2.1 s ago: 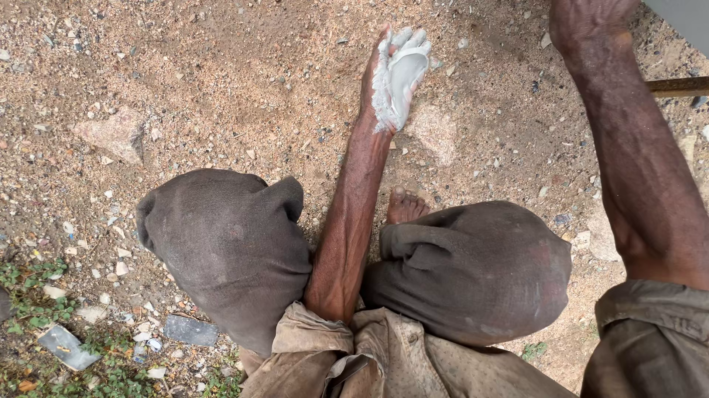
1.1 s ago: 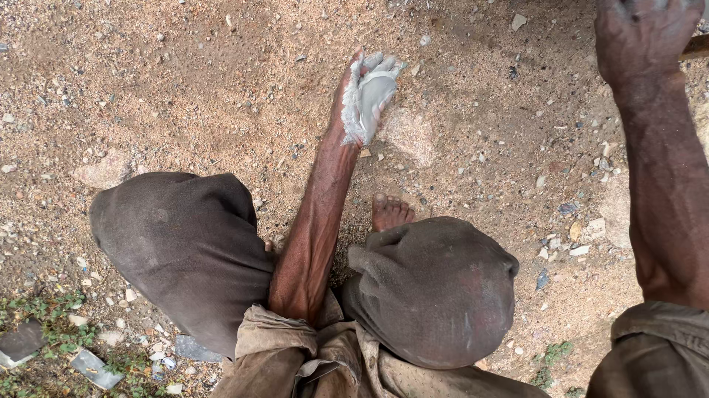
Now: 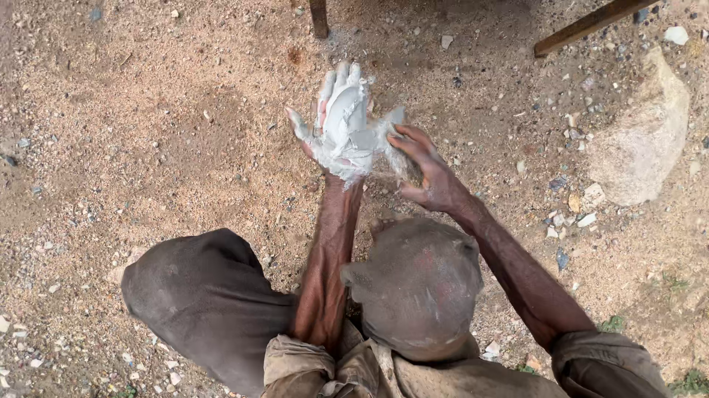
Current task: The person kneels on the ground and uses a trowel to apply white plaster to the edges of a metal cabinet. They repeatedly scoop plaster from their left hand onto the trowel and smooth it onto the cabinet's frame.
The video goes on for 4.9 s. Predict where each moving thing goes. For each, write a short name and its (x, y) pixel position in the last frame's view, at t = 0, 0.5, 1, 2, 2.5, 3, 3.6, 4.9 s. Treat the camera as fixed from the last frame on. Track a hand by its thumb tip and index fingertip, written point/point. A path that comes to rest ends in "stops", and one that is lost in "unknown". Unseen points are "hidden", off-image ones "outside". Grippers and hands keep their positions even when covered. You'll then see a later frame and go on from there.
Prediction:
T-shaped plastering trowel: (379, 142) (563, 57) (525, 81) (448, 128) (533, 69) (537, 53) (456, 120) hidden
lump of white plaster: (346, 119) (334, 129) (330, 145) (392, 123) (349, 114) (327, 151) (365, 138) (311, 146)
left hand: (279, 107)/(328, 64) (294, 101)/(333, 84) (292, 115)/(331, 100) (353, 87)/(411, 73) (302, 77)/(356, 58) (289, 117)/(331, 101) (320, 103)/(379, 88) (260, 130)/(294, 101)
right hand: (401, 191)/(390, 141) (579, 44)/(601, 28) unknown

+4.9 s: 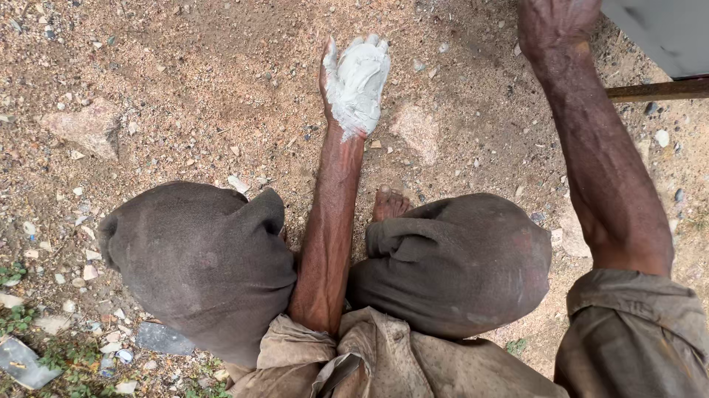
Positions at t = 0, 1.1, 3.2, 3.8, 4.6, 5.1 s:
T-shaped plastering trowel: hidden (598, 64) (470, 26) (478, 115) (523, 49) hidden
lump of white plaster: (360, 83) (374, 77) (350, 99) (393, 101) (354, 84) (356, 94)
left hand: (323, 37)/(362, 28) (357, 29)/(386, 27) (320, 53)/(353, 47) (360, 52)/(415, 52) (318, 35)/(361, 28) (321, 41)/(363, 35)

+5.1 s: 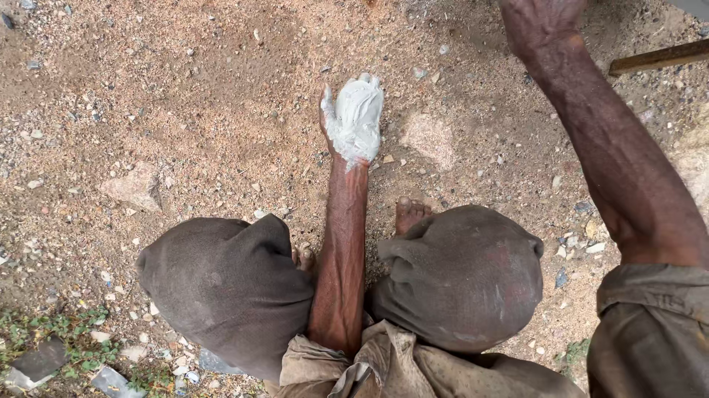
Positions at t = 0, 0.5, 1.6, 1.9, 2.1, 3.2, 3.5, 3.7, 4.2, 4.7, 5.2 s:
T-shaped plastering trowel: hidden hidden hidden (491, 42) (476, 3) (612, 101) (525, 132) (536, 131) (465, 67) outside hidden
lump of white plaster: (358, 116) (361, 120) (376, 74) (346, 101) (338, 106) (378, 103) (455, 111) (452, 93) (353, 71) outside hidden
left hand: (315, 76)/(356, 59) (325, 80)/(360, 67) (324, 19)/outside (299, 46)/(359, 31) (295, 56)/(350, 43) (354, 57)/(401, 56) (426, 59)/(490, 59) (413, 39)/(490, 30) (288, 26)/outside outside unknown

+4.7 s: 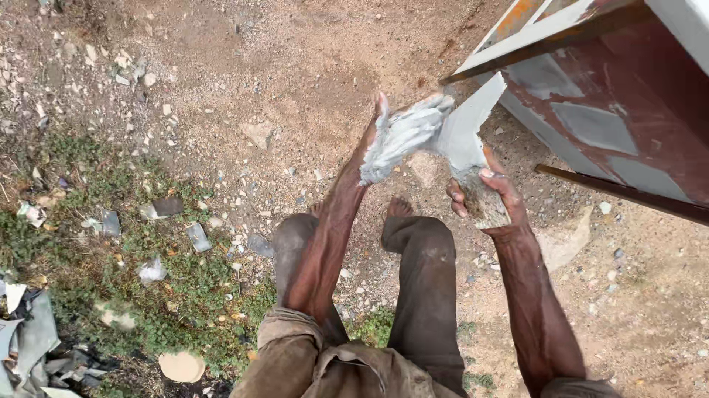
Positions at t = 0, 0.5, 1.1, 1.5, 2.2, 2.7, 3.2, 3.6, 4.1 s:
T-shaped plastering trowel: (468, 146) (641, 281) hidden hidden hidden hidden hidden hidden hidden
lump of white plaster: (404, 133) (553, 224) hidden hidden hidden hidden hidden hidden hidden
left hand: (376, 91)/(437, 96) outside unknown
right hand: (485, 176)/(468, 144) outside/(620, 261) unknown

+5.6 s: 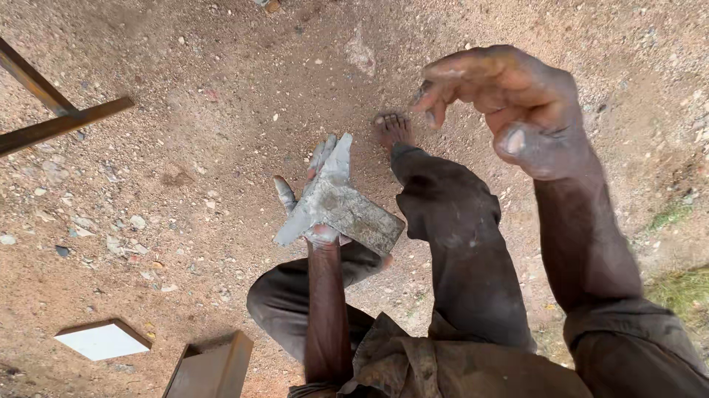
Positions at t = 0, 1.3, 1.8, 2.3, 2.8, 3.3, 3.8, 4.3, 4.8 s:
T-shaped plastering trowel: hidden (278, 94) (288, 107) (314, 91) (343, 74) (397, 62) (366, 112) (375, 104) (344, 91)
lump of white plaster: hidden hidden hidden hidden hidden (323, 72) (356, 88) (366, 77) (325, 93)

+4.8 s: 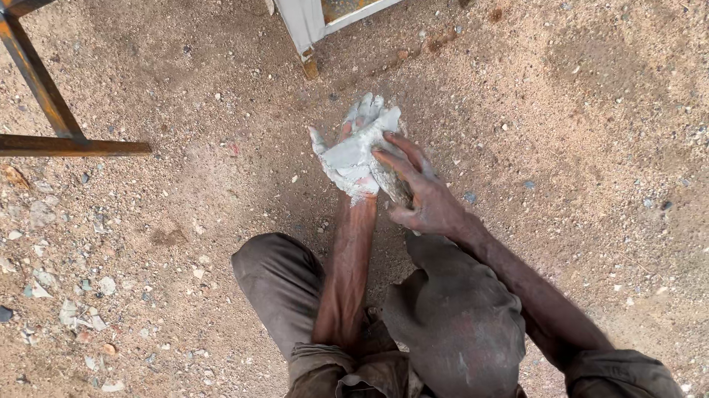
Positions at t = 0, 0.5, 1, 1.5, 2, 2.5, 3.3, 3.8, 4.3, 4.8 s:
T-shaped plastering trowel: (374, 153) (390, 168) (461, 82) outside outside outside outside outside outside outside
lump of white plaster: (352, 160) (367, 147) (333, 162) (324, 169) (329, 167) (331, 171) (334, 172) stops
left hand: (309, 135)/(354, 103) (345, 97)/(360, 90) (299, 130)/(338, 118) (288, 141)/(324, 122) (296, 138)/(329, 121) (298, 143)/(333, 124) (303, 145)/(336, 127) stops
right hand: (396, 205)/(380, 150) (420, 210)/(403, 160) (500, 112)/(453, 81) outside outside outside outside outside outside outside

